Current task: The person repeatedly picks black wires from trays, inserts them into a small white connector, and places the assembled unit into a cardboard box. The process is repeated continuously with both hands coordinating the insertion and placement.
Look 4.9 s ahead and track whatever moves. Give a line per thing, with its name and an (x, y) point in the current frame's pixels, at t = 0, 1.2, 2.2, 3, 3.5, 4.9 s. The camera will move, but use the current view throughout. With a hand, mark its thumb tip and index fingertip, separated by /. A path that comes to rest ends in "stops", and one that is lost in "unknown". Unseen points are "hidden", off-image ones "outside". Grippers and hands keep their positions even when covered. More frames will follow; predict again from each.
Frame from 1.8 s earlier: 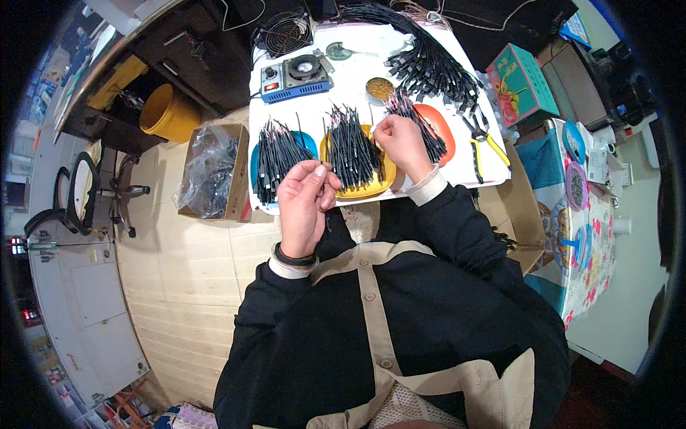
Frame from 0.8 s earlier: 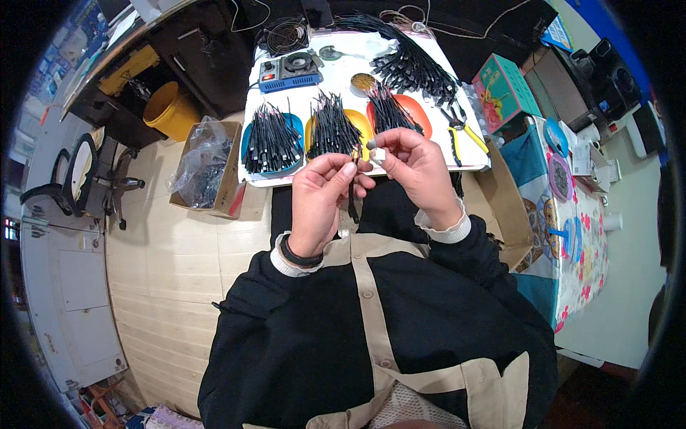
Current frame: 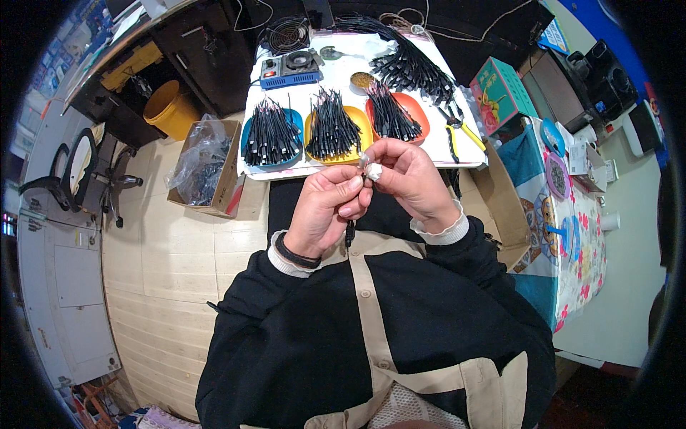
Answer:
short black wire with connector: (350, 220) (352, 205) (344, 193) (352, 174) (355, 181) (341, 186)
short black wire with connector: hidden hidden (399, 106) (361, 162) (357, 177) hidden
left hand: (355, 178)/(366, 179) (362, 189)/(368, 180) (348, 169)/(354, 167) (341, 138)/(350, 133) (354, 151)/(363, 148) (346, 166)/(354, 169)
right hand: (370, 169)/(366, 160) (372, 169)/(359, 165) (401, 106)/(408, 107) (366, 156)/(364, 155) (376, 147)/(373, 141) (423, 69)/(428, 70)

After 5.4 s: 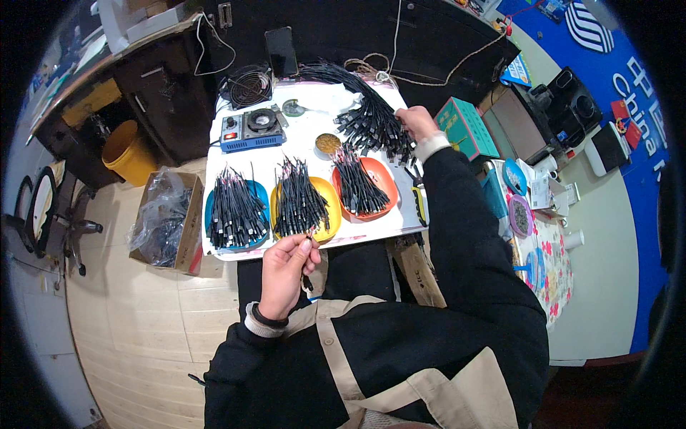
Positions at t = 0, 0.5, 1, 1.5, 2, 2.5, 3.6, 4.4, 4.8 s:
short black wire with connector: (307, 273) (343, 225) (327, 285) (334, 294) (342, 298) (347, 312) (352, 311) (329, 310) (331, 312)
long black USB cable: (399, 118) (341, 253) (331, 201) (341, 286) hidden hidden hidden hidden hidden
left hand: (308, 242)/(317, 241) (341, 185)/(356, 186) (326, 263)/(340, 265) (334, 268)/(347, 262) (346, 269)/(357, 262) (346, 276)/(359, 274) (359, 294)/(369, 287) (342, 277)/(350, 274) (344, 284)/(352, 284)
right hand: (394, 114)/(401, 121) (343, 284)/(349, 276) (347, 252)/(340, 244) (366, 259)/(361, 248) (363, 269)/(362, 257) (375, 267)/(367, 261) (380, 279)/(360, 269) (358, 254)/(356, 258) (367, 257)/(371, 259)

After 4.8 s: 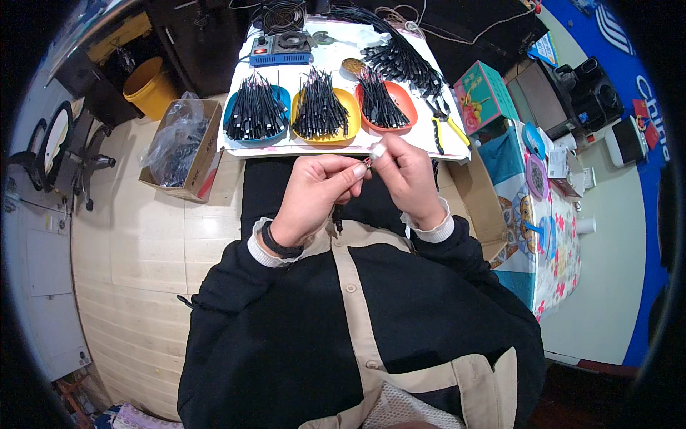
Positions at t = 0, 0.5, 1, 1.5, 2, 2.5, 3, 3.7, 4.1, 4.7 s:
short black wire with connector: (340, 204) (347, 199) (371, 172) (371, 176) (371, 179) (367, 190) (356, 211) (373, 196) (371, 199) (362, 223)
left hand: (357, 169)/(366, 173) (361, 176)/(370, 184) (362, 182)/(367, 164) (364, 183)/(367, 174) (367, 188)/(368, 179) (362, 191)/(369, 194) (360, 198)/(369, 196) (360, 196)/(369, 191) (362, 199)/(370, 194) (363, 201)/(376, 199)
right hand: (384, 147)/(388, 152) (388, 177)/(384, 160) (381, 171)/(383, 167) (393, 179)/(393, 165) (390, 185)/(391, 167) (388, 193)/(387, 177) (417, 167)/(418, 150) (384, 194)/(378, 192) (384, 203)/(382, 193) (384, 205)/(386, 194)

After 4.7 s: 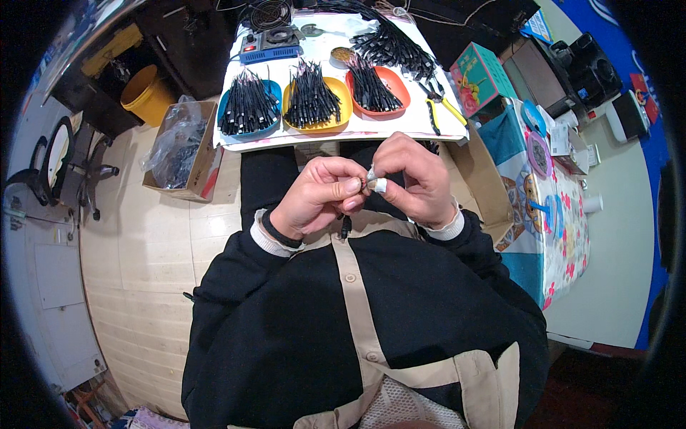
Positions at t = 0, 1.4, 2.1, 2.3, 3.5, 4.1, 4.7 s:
short black wire with connector: (354, 204) (336, 57) (332, 60) (303, 46) (274, 41) (329, 102) (499, 158)
left hand: (354, 182)/(367, 180) (330, 57)/(332, 57) (329, 59)/(329, 59) (300, 43)/(298, 41) (268, 40)/(269, 38) (320, 62)/(328, 59) (265, 113)/(268, 106)
right hand: (375, 185)/(377, 173) (354, 144)/(348, 138) (357, 143)/(352, 138) (357, 145)/(353, 139) (351, 151)/(348, 144) (331, 131)/(331, 115) (498, 164)/(497, 172)

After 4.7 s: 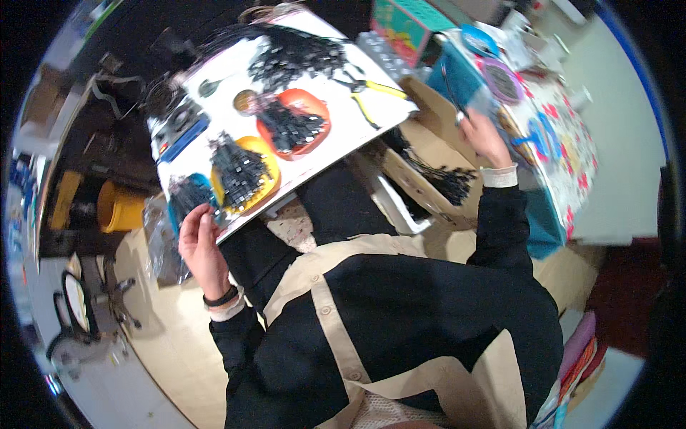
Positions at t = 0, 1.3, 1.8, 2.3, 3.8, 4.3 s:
short black wire with connector: hidden (176, 188) (229, 222) (238, 233) (285, 256) (323, 226)
short black wire with connector: hidden (266, 164) (264, 144) (256, 206) (287, 261) (325, 223)
left hand: (205, 215)/(204, 206) (148, 188)/(152, 185) (211, 202)/(219, 197) (210, 207)/(218, 198) (275, 232)/(294, 228) (325, 213)/(340, 217)
right hand: (460, 119)/(464, 125) (263, 151)/(274, 150) (265, 144)/(275, 141) (250, 194)/(255, 190) (285, 218)/(277, 214) (380, 163)/(372, 160)

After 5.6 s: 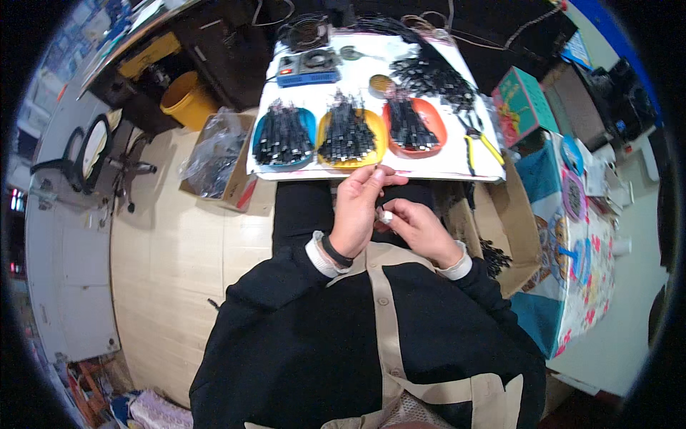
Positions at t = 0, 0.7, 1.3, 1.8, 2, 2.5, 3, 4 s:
short black wire with connector: (379, 204) (372, 190) (336, 172) (355, 202) (356, 200) (360, 206) (352, 246) (365, 195)
short black wire with connector: hidden (303, 94) (330, 178) (350, 201) (354, 203) (357, 209) (350, 249) (362, 197)
left hand: (379, 170)/(391, 171) (305, 95)/(300, 98) (325, 150)/(336, 144) (346, 178)/(356, 170) (355, 189)/(359, 183) (364, 198)/(366, 189) (366, 212)/(377, 204) (366, 189)/(372, 183)
right hand: (391, 212)/(387, 216) (377, 209)/(373, 218) (344, 201)/(349, 206) (359, 226)/(359, 228) (379, 205)/(378, 193) (383, 187)/(378, 174) (384, 196)/(374, 186) (388, 161)/(381, 155)

